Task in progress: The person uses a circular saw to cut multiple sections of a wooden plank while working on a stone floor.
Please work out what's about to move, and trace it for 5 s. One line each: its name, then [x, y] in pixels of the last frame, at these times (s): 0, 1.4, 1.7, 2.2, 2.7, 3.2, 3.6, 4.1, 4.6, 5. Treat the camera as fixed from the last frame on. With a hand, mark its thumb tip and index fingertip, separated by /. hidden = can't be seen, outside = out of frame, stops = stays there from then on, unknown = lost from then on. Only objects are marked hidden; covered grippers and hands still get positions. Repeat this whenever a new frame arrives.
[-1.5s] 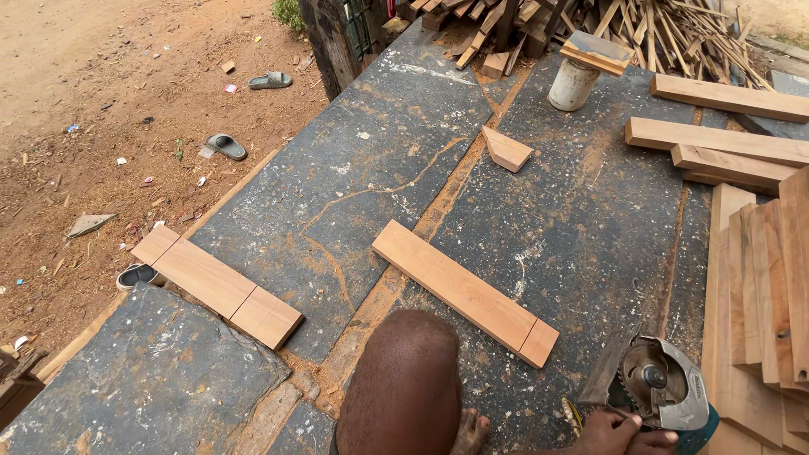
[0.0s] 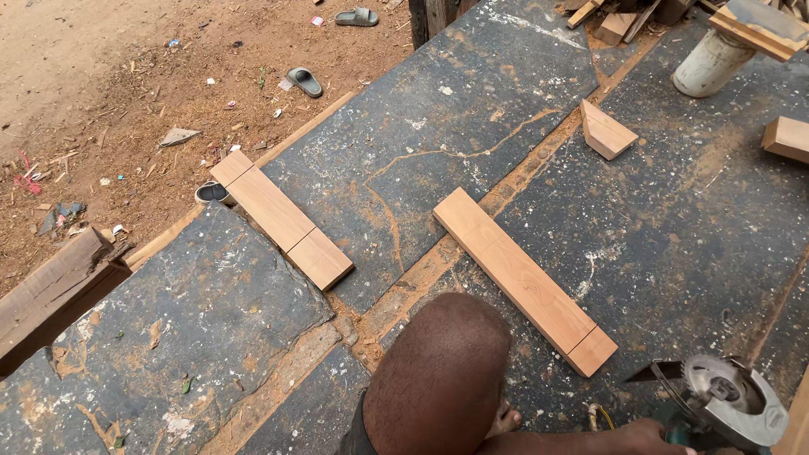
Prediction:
teal and silver circular saw: [720, 407] [669, 436] [663, 425] [667, 418] [665, 410] [670, 398] [679, 389] [693, 375] [745, 338] outside
light wooden plank with cut lines: [525, 281] [552, 283] [551, 279] [552, 280] [552, 280] [554, 282] [554, 282] [556, 282] [544, 275] [542, 269]
left hand: outside [582, 369]/[616, 327] [589, 370]/[619, 326] [589, 367]/[623, 324] [585, 369]/[622, 323] [591, 367]/[624, 322] [590, 365]/[622, 320] [590, 364]/[622, 318] [588, 361]/[621, 319] [620, 345]/[605, 337]
right hand: [705, 426]/[728, 424] [759, 434]/[737, 430] [748, 422]/[728, 421] [751, 416]/[733, 414] [744, 407]/[731, 408] [754, 394]/[741, 395] [762, 379]/[745, 380] [779, 361]/[761, 361] outside outside

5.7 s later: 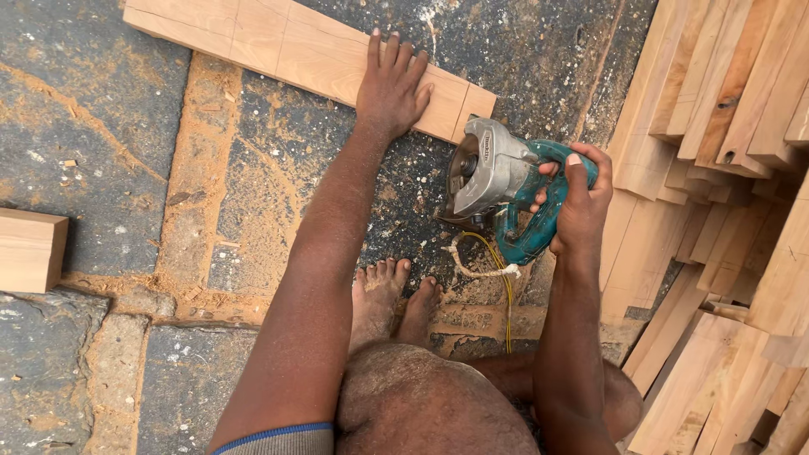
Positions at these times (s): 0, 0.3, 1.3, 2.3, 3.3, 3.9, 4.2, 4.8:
teal and silver circular saw: [516, 187] [499, 176] [530, 90] [705, 285] [542, 214] [494, 180] [491, 176] [492, 162]
light wooden plank with cut lines: [312, 53] [311, 49] [313, 44] [404, 9] [374, 95] [370, 91] [367, 90] [365, 84]
left hand: [431, 83]/[419, 46] [428, 82]/[417, 48] [428, 80]/[420, 46] outside [429, 94]/[412, 60] stops
right hand: [574, 156]/[576, 145] [553, 147]/[556, 137] [598, 42]/[601, 31] [802, 295]/[797, 280] [601, 190]/[602, 174] [545, 154]/[547, 142] [543, 148]/[545, 138] [546, 133]/[548, 121]

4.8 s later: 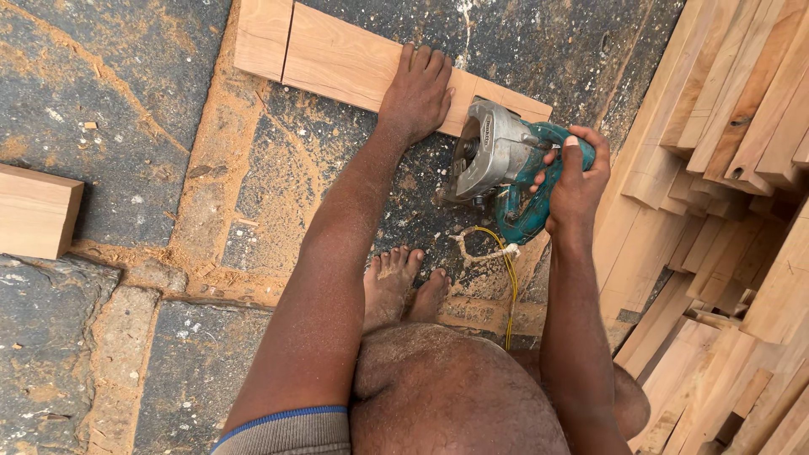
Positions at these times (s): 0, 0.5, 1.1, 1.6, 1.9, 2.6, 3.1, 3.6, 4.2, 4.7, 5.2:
teal and silver circular saw: [513, 164] [514, 154] [523, 138] [526, 125] [531, 111] [675, 116] [618, 212] [513, 171] [506, 155] [503, 154] [511, 147]
light wooden plank with cut lines: [392, 78] [390, 76] [391, 78] [392, 76] [392, 76] [389, 82] [390, 57] [387, 58] stops
left hand: [451, 90]/[442, 57] [450, 90]/[441, 57] [450, 90]/[440, 57] [450, 88]/[440, 56] [451, 89]/[441, 55] [431, 147]/[445, 79] [458, 59]/[448, 29] [449, 56]/[430, 35] [451, 53]/[433, 32] stops
right hand: [569, 140]/[572, 129] [574, 125]/[576, 115] [585, 102]/[584, 91] [593, 83]/[591, 74] [601, 64]/[599, 56] [800, 86]/[800, 71] [711, 201]/[715, 185] [569, 144]/[571, 133] [568, 126]/[571, 116] [567, 120]/[571, 113] [572, 114]/[575, 106]

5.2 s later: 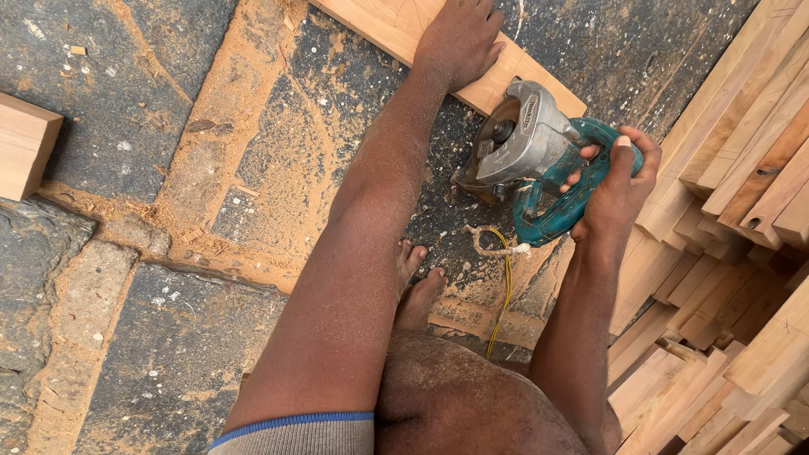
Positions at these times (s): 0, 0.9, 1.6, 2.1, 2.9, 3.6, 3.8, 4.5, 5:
teal and silver circular saw: [550, 158] [558, 133] [565, 113] [576, 104] [666, 42] [638, 169] [644, 168] stops
light wooden plank with cut lines: [427, 38] [428, 34] [426, 39] [426, 37] [423, 32] [461, 54] [471, 56] [465, 48] [446, 37]
left hand: [503, 40]/[488, 15] [504, 37]/[486, 15] [501, 39]/[487, 15] [500, 38]/[487, 14] [483, 49]/[471, 26] [462, 98]/[472, 42] [475, 94]/[475, 41] [476, 84]/[471, 33] [454, 89]/[469, 23]
right hand: [624, 138]/[625, 130] [650, 107]/[648, 98] [661, 81]/[659, 72] [675, 66]/[671, 55] [779, 21]/[734, 25] [627, 205]/[587, 193] [629, 210]/[590, 195] [633, 271]/[622, 266] [688, 272]/[704, 271]

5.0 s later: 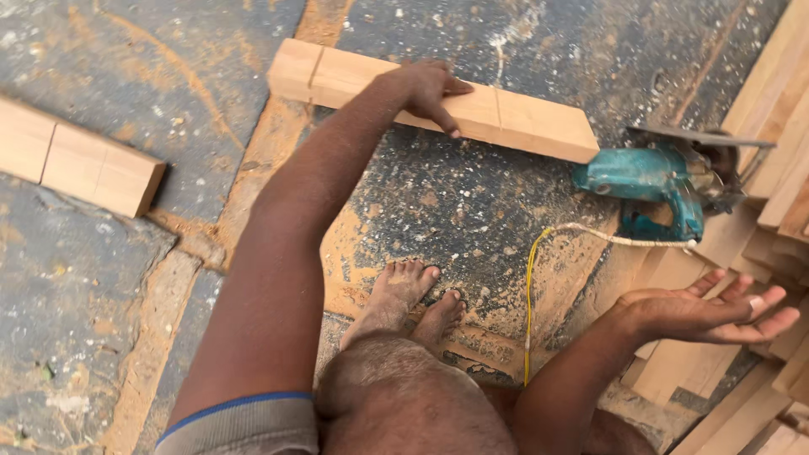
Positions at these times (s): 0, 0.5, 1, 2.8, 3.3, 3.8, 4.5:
light wooden plank with cut lines: [430, 101] [355, 131] [65, 105] hidden hidden [54, 56] [54, 56]
reddish-grained wooden plank: hidden hidden hidden outside outside outside [632, 192]
left hand: [452, 142]/[467, 91] [360, 156]/[396, 105] [242, 149]/[212, 106] [481, 284]/[483, 255] unknown
right hand: [749, 311]/[784, 314] [502, 196]/[515, 170] [460, 204]/[471, 178] outside outside outside outside

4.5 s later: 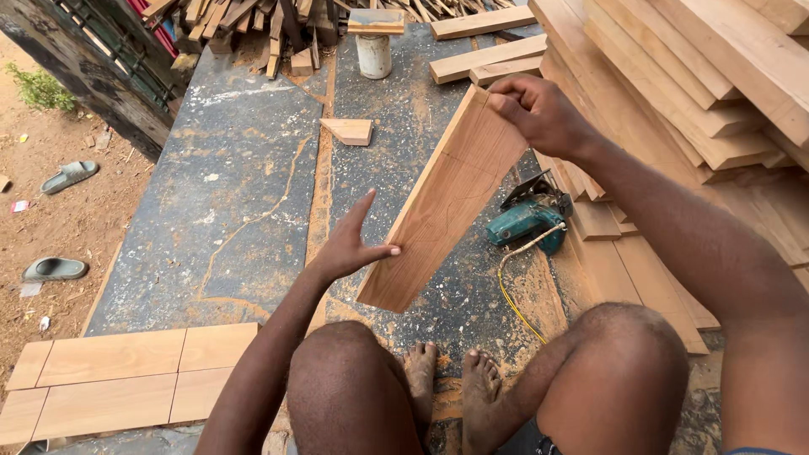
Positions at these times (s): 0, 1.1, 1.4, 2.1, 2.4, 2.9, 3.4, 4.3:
reddish-grained wooden plank: [442, 200] [411, 301] [422, 305] [420, 292] [414, 259] [432, 268] [426, 281] [423, 298]
left hand: [398, 252]/[371, 192] [395, 344]/[413, 315] [409, 381]/[407, 364] [422, 314]/[423, 285] [406, 269]/[407, 243] [424, 303]/[421, 261] [423, 326]/[418, 281] [398, 348]/[392, 326]
right hand: [492, 101]/[491, 103] [588, 385]/[587, 378] [588, 390]/[586, 382] [561, 382]/[555, 374] [563, 373]/[556, 367] [569, 364]/[561, 359] [568, 366]/[562, 360] [626, 308]/[602, 307]

